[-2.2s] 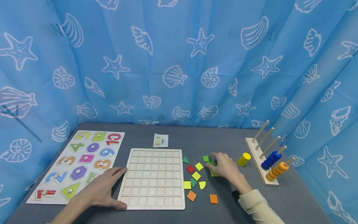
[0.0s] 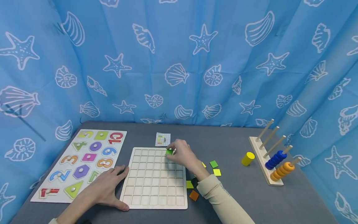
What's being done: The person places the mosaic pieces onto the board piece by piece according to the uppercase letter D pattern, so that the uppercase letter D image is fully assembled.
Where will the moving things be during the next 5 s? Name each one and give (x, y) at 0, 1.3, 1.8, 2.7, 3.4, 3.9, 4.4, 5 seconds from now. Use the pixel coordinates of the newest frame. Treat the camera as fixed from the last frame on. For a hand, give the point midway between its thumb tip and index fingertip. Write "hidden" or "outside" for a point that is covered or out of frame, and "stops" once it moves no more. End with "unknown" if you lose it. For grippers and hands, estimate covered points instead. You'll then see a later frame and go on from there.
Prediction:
green square tile: (169, 152) (143, 158) stops
right hand: (171, 153) (145, 158) (144, 159) (147, 161) (164, 157) (185, 157) (204, 161) (213, 166)

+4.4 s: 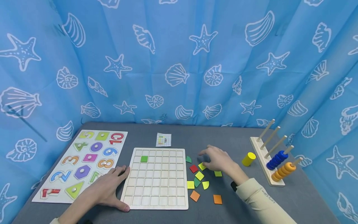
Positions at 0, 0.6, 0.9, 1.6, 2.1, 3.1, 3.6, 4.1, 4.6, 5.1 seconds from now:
green square tile: hidden (214, 164) (214, 164) (212, 165) (210, 164) (188, 158) (171, 158) (159, 160) (151, 159) (150, 158)
right hand: (205, 161) (213, 166) (214, 168) (213, 168) (211, 167) (188, 160) (171, 160) (160, 160) (152, 161) (151, 159)

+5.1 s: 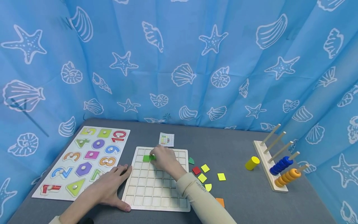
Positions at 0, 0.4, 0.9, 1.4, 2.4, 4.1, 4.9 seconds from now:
right hand: (154, 159) (155, 160) (155, 162) (160, 163) (200, 168) (206, 172) (202, 168)

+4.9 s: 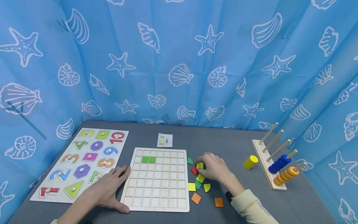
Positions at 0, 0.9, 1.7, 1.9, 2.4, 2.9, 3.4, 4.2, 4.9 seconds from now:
yellow square tile: (200, 166) (180, 162) (163, 161) (161, 161) stops
right hand: (200, 168) (181, 163) (163, 162) (161, 162) (160, 162) (160, 162) (161, 162) (178, 160) (191, 162)

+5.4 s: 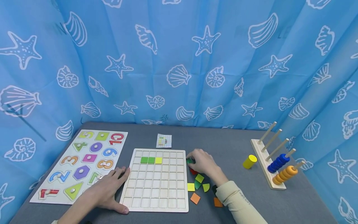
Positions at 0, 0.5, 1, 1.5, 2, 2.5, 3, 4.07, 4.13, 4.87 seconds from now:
dark green quarter-circle tile: (190, 161) (189, 161) (183, 158) (173, 159) (165, 164) (164, 166) stops
right hand: (191, 163) (190, 162) (183, 159) (173, 161) (166, 165) (165, 169) (165, 169) (169, 168) (171, 167) (190, 170)

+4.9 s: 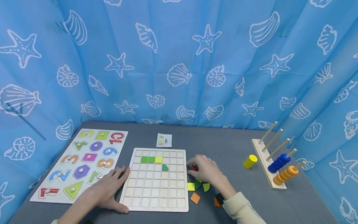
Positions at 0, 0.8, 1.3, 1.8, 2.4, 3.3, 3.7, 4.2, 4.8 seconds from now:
red square tile: (194, 169) (193, 171) (193, 172) (189, 171) (179, 174) (167, 175) stops
right hand: (191, 170) (194, 173) (193, 174) (189, 174) (180, 176) (168, 177) stops

